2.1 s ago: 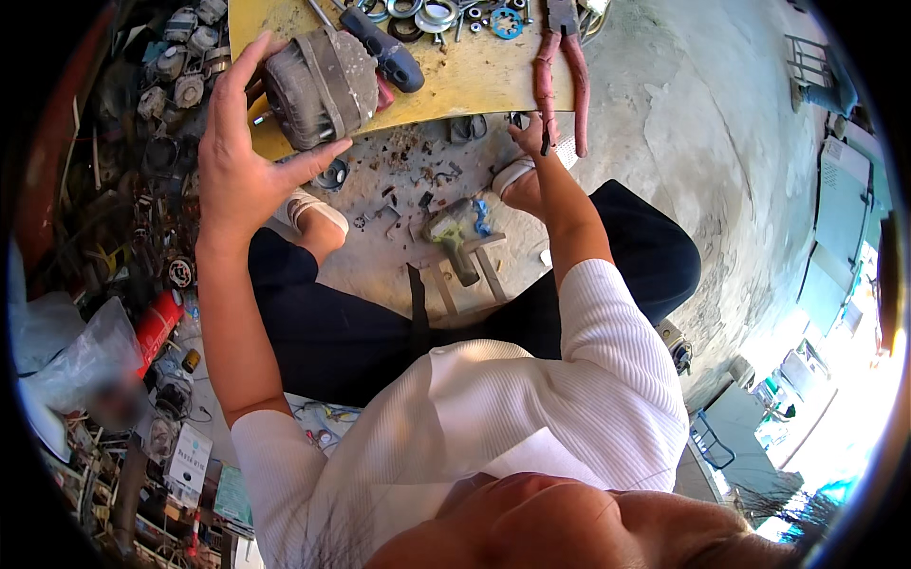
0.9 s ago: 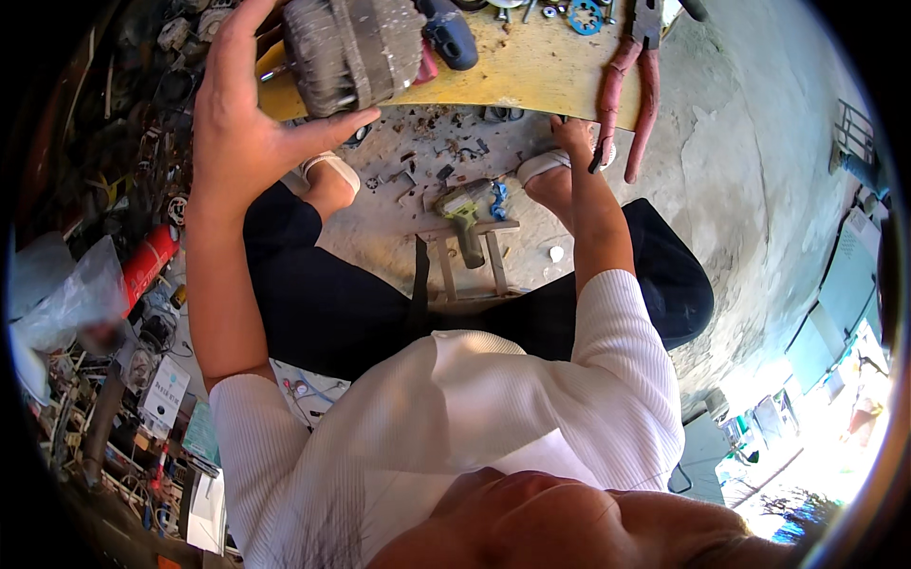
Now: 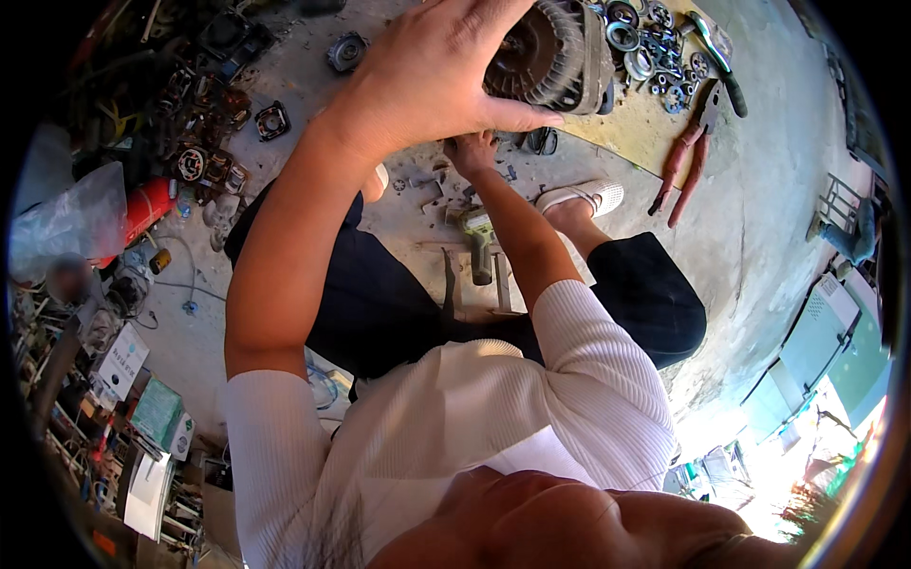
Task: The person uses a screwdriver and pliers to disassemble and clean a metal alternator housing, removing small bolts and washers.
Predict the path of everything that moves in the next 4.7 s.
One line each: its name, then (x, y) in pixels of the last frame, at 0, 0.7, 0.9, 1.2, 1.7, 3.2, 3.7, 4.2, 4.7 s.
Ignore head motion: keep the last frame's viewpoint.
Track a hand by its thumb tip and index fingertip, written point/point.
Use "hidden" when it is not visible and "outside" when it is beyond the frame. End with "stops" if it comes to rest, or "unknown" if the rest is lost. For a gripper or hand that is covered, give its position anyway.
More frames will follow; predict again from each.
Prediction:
grey metal alternator housing: (548, 57) (553, 52) (554, 53) (555, 54) (552, 52) (524, 31) (525, 29) (532, 42) (470, 6)
red-handled screwdriver: (584, 99) (584, 99) (584, 99) (584, 99) (584, 99) (584, 99) (584, 99) (584, 99) (570, 22)
ratchet wrench with black grip: (716, 60) (716, 60) (716, 60) (716, 60) (716, 60) (728, 73) (726, 70) (746, 83) (746, 83)
dark blue-handled screwdriver: (621, 54) (621, 54) (621, 54) (621, 54) (621, 54) (621, 54) (621, 54) (644, 65) (674, 78)
left hand: (544, 106)/outside (543, 107)/outside (544, 109)/outside (543, 108)/outside (541, 104)/outside (527, 75)/outside (523, 82)/outside (526, 92)/outside (495, 58)/outside
right hand: (445, 146)/(449, 121) (457, 142)/(463, 115) (459, 144)/(465, 116) (459, 146)/(464, 117) (451, 144)/(457, 114) (769, 136)/(769, 114) (769, 112)/(773, 97) (619, 92)/(621, 63) (539, 76)/(562, 34)

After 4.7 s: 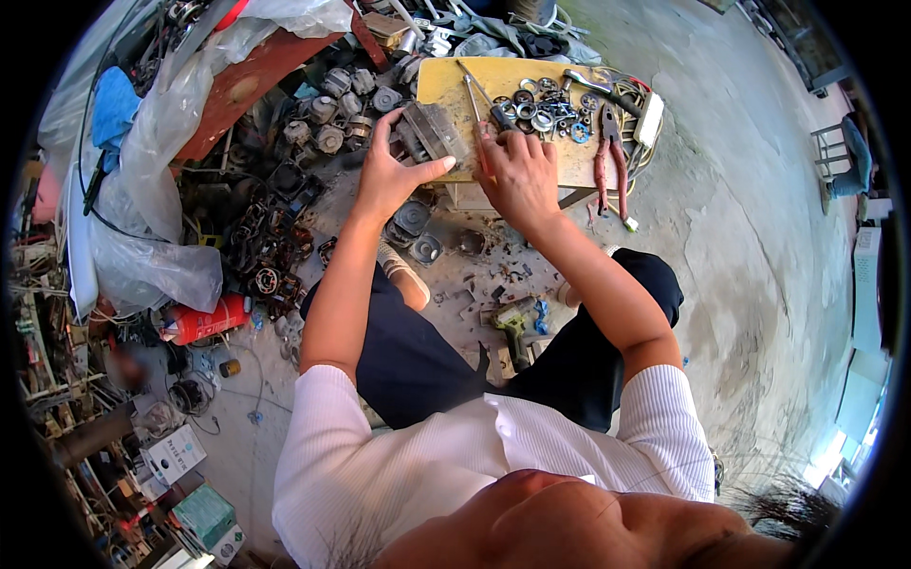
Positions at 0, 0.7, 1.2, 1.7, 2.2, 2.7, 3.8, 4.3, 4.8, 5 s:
grey metal alternator housing: (428, 137) (468, 143) (457, 132) stops
red-handled screwdriver: (481, 125) (535, 89) (564, 93) (546, 110) (545, 109) (539, 110) (535, 110) stops
left hand: (447, 160)/(408, 111) (477, 154)/(453, 118) (461, 121)/(444, 105) (459, 124)/(440, 95) (455, 165)/(436, 98) stops
right hand: (486, 167)/(485, 135) (581, 93)/(572, 83) (626, 99)/(602, 96) (604, 107)/(583, 112) (597, 103)/(575, 112) (588, 104)/(572, 120) (579, 107)/(575, 95) stops

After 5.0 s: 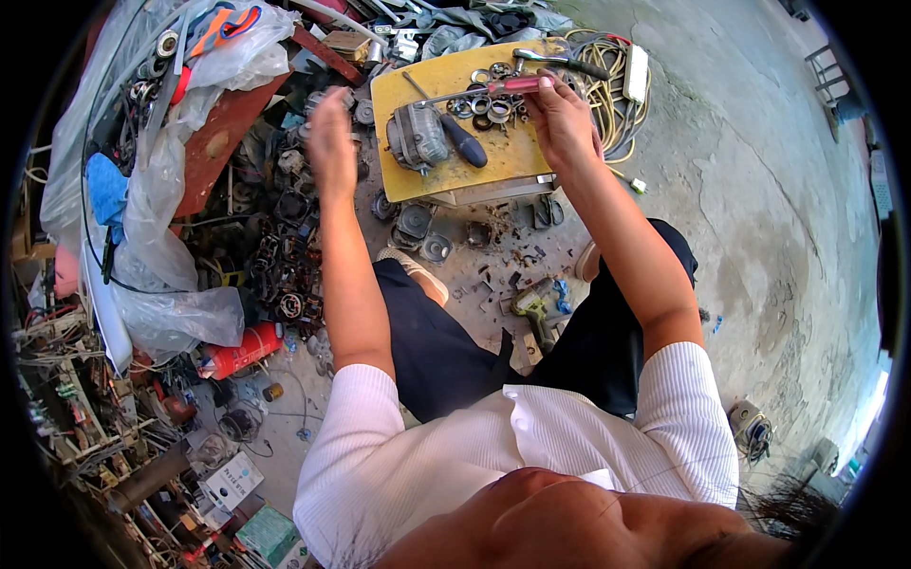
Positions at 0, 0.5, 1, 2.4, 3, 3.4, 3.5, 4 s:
left hand: (362, 122)/(335, 95) (365, 116)/(356, 101) (377, 131)/(384, 110) stops

